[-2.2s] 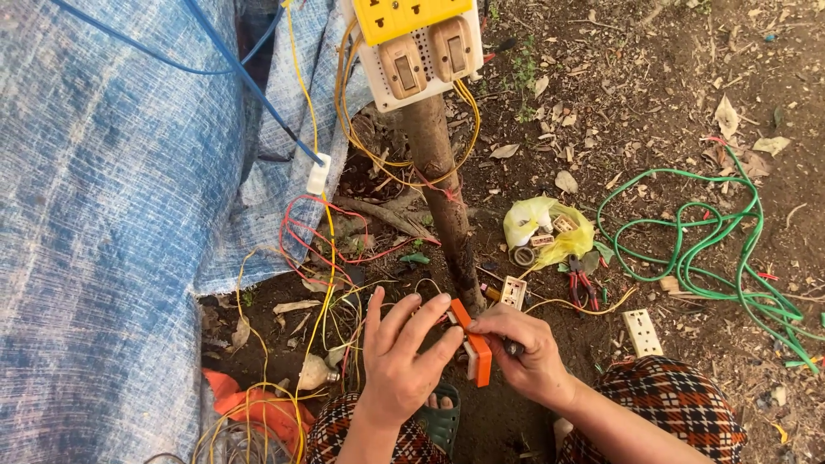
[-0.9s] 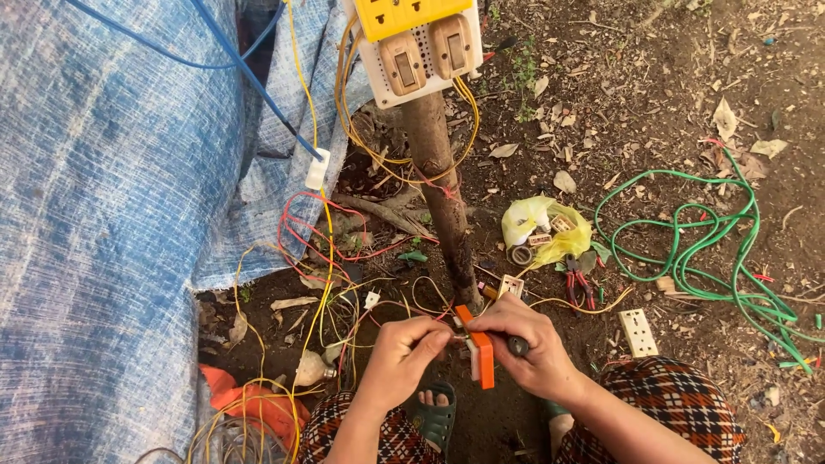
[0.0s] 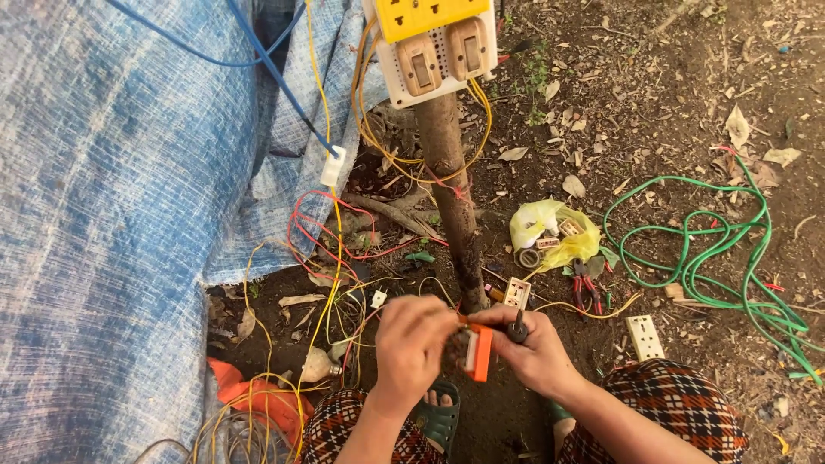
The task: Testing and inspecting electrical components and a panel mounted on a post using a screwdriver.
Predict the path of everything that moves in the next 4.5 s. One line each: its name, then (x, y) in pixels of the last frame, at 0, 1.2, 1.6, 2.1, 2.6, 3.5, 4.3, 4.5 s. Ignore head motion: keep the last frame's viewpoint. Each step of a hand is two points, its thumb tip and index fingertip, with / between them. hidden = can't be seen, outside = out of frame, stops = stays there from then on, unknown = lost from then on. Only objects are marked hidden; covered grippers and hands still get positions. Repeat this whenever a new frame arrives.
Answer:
orange electrical socket with exposed metal contacts: (473, 351) (454, 326) (456, 317) (464, 310) (483, 294) (481, 285) (491, 285) (480, 293)
black-handled screwdriver: (518, 329) (507, 351) (497, 345) (507, 341) (538, 303) (532, 302) (546, 307) (527, 326)
left hand: (454, 323)/(454, 319) (473, 366)/(446, 289) (479, 344)/(443, 300) (479, 341)/(453, 296) (485, 340)/(459, 289) (480, 306)/(479, 298) (494, 333)/(465, 273) (504, 334)/(445, 279)
right hand: (484, 335)/(470, 324) (468, 348)/(466, 335) (475, 335)/(473, 327) (474, 334)/(470, 322) (501, 299)/(500, 298) (498, 292)/(498, 288) (509, 293)/(509, 293) (491, 313)/(490, 305)

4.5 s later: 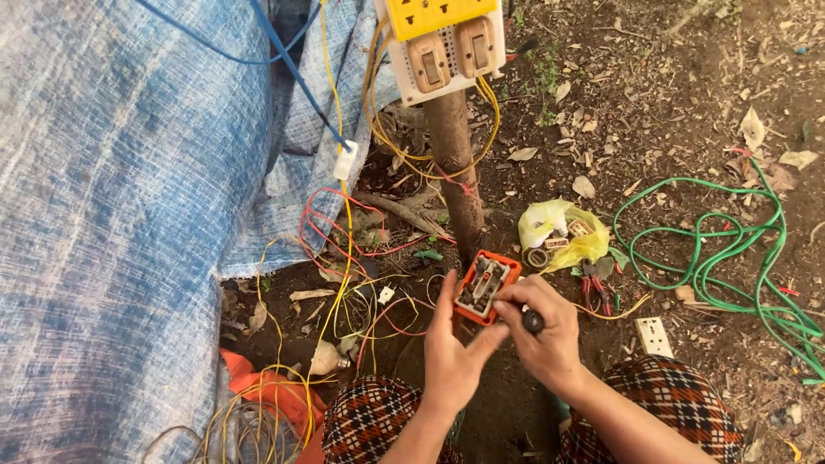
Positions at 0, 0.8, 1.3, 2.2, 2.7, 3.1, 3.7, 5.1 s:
black-handled screwdriver: (531, 320) (527, 320) (534, 314) (538, 309) (533, 315) (529, 330) (513, 337) (519, 325)
left hand: (508, 326)/(451, 273) (500, 322)/(473, 273) (475, 320)/(464, 280) (483, 324)/(460, 279) (488, 319)/(461, 277) (492, 323)/(466, 281) (481, 323)/(464, 279) (481, 329)/(465, 283)
right hand: (495, 306)/(495, 299) (492, 309)/(489, 300) (498, 311)/(496, 290) (500, 311)/(502, 319) (496, 309)/(494, 299) (495, 309)/(498, 299) (491, 314)/(486, 304) (495, 319)/(493, 323)

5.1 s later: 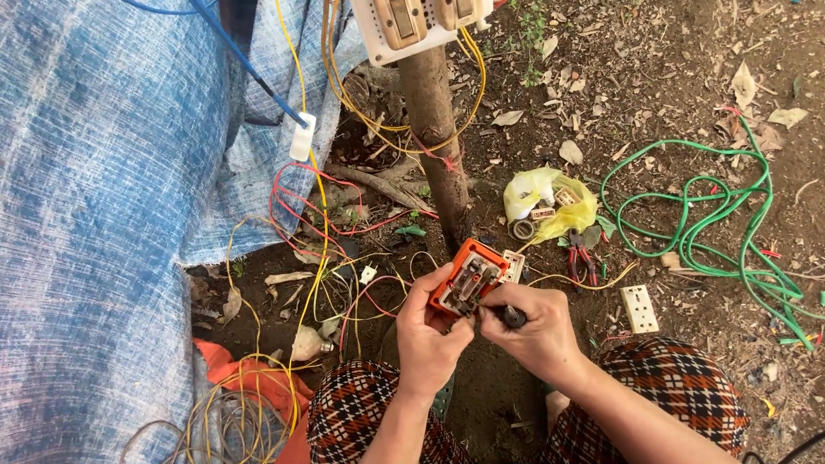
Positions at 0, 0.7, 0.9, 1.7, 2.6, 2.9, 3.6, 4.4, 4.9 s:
orange electrical socket with exposed metal contacts: (469, 281) (472, 282) (472, 283) (473, 287) (470, 299) (474, 303) (457, 290) (459, 300) (466, 300)
black-handled screwdriver: (511, 316) (507, 320) (508, 323) (510, 330) (509, 341) (520, 342) (527, 313) (503, 315) (508, 319)
left hand: (470, 319)/(451, 271) (470, 322)/(455, 273) (470, 323)/(456, 274) (474, 326)/(455, 277) (475, 334)/(459, 281) (475, 338)/(462, 283) (466, 328)/(440, 274) (458, 341)/(442, 279) (463, 341)/(452, 276)
right hand: (484, 310)/(482, 315) (487, 310)/(485, 317) (489, 312)/(485, 317) (486, 316)/(483, 312) (474, 330)/(477, 319) (475, 336)/(494, 319) (478, 318)/(511, 265) (466, 321)/(452, 304) (470, 323)/(458, 313)

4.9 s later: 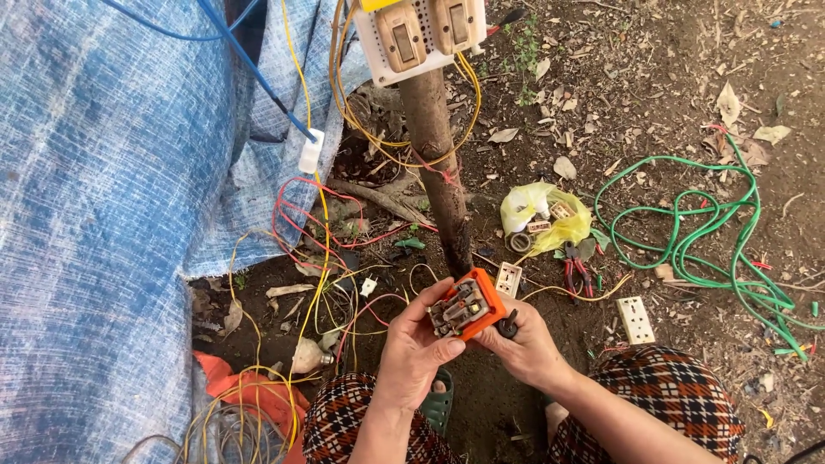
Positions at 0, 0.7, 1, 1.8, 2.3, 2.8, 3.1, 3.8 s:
orange electrical socket with exposed metal contacts: (465, 307) (467, 315) (467, 316) (442, 303) (454, 305) (453, 311) (452, 310) (443, 309)
black-handled screwdriver: (507, 325) (510, 334) (509, 338) (465, 330) (479, 333) (470, 334) (470, 340) (526, 329)
left hand: (463, 345)/(452, 284) (462, 348)/(453, 290) (457, 348)/(454, 293) (436, 329)/(419, 286) (450, 330)/(436, 285) (445, 337)/(438, 287) (444, 336)/(436, 287) (435, 336)/(426, 288)
right hand: (470, 329)/(458, 320) (470, 335)/(459, 311) (468, 337)/(458, 318) (497, 351)/(473, 319) (493, 349)/(484, 324) (513, 342)/(480, 328) (502, 347)/(486, 333) (491, 331)/(486, 322)

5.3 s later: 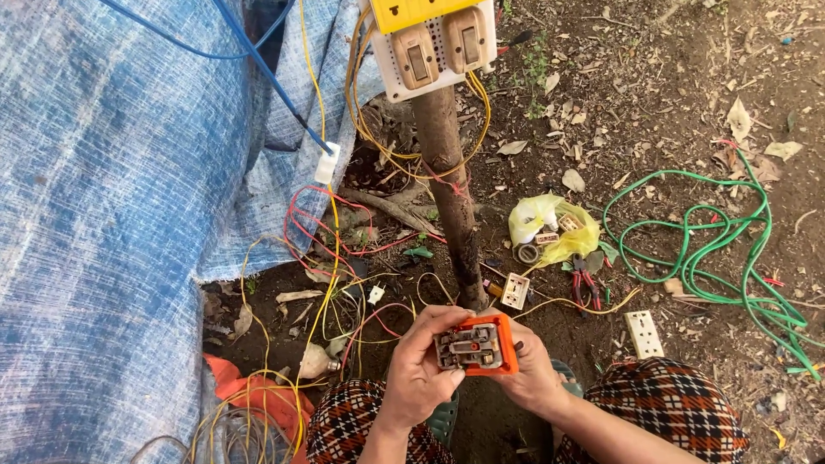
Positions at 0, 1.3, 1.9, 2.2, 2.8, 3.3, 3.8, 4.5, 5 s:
orange electrical socket with exposed metal contacts: (476, 347) (468, 337) (459, 327) (463, 326) (466, 323) (480, 327) (482, 332) (469, 334) (447, 321)
black-handled screwdriver: (517, 347) (509, 339) (506, 351) (507, 352) (504, 344) (519, 353) (520, 359) (520, 353) (483, 338)
left hand: (457, 372)/(467, 317) (450, 358)/(458, 326) (446, 349)/(447, 317) (450, 351)/(454, 317) (451, 345)/(453, 306) (484, 362)/(472, 309) (484, 363)/(468, 304) (467, 349)/(451, 313) (442, 338)/(432, 308)
right hand: (468, 366)/(467, 350) (464, 352)/(456, 343) (465, 355)/(453, 341) (465, 355)/(455, 338) (467, 347)/(455, 335) (482, 352)/(472, 325) (478, 354)/(474, 339) (473, 352)/(469, 332) (500, 358)/(480, 328)

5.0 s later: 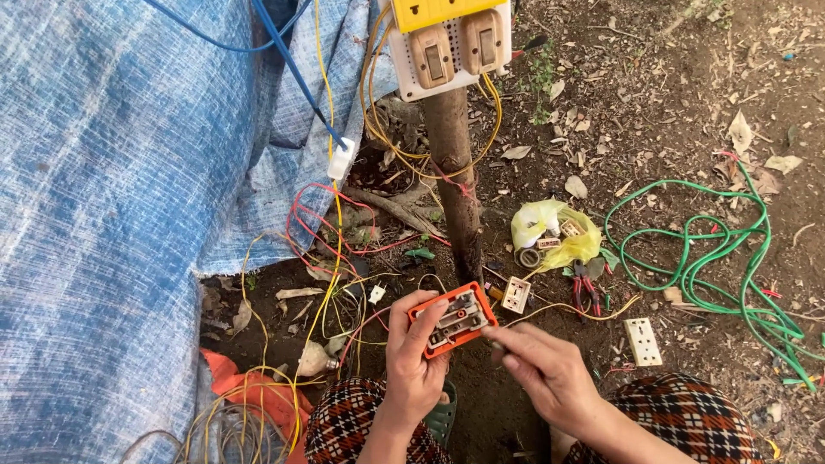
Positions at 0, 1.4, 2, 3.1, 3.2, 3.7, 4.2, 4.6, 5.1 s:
orange electrical socket with exposed metal contacts: (454, 320) (466, 317) (474, 328) (481, 332) stops
black-handled screwdriver: (490, 338) (479, 346) (531, 346) (526, 350) stops
left hand: (447, 337)/(441, 306) (456, 337)/(459, 309) (464, 341)/(464, 315) (473, 363)/(469, 318) (471, 359)/(468, 318) (470, 356)/(475, 325) (466, 354)/(473, 326) (468, 357)/(468, 322) (467, 357)/(466, 323)
right hand: (506, 358)/(487, 328) (481, 365)/(469, 338) (490, 363)/(506, 299) (482, 360)/(509, 305) (480, 358)/(509, 304) (480, 357)/(507, 297) (479, 357)/(493, 307) (480, 358)/(499, 309) (478, 359)/(494, 316)

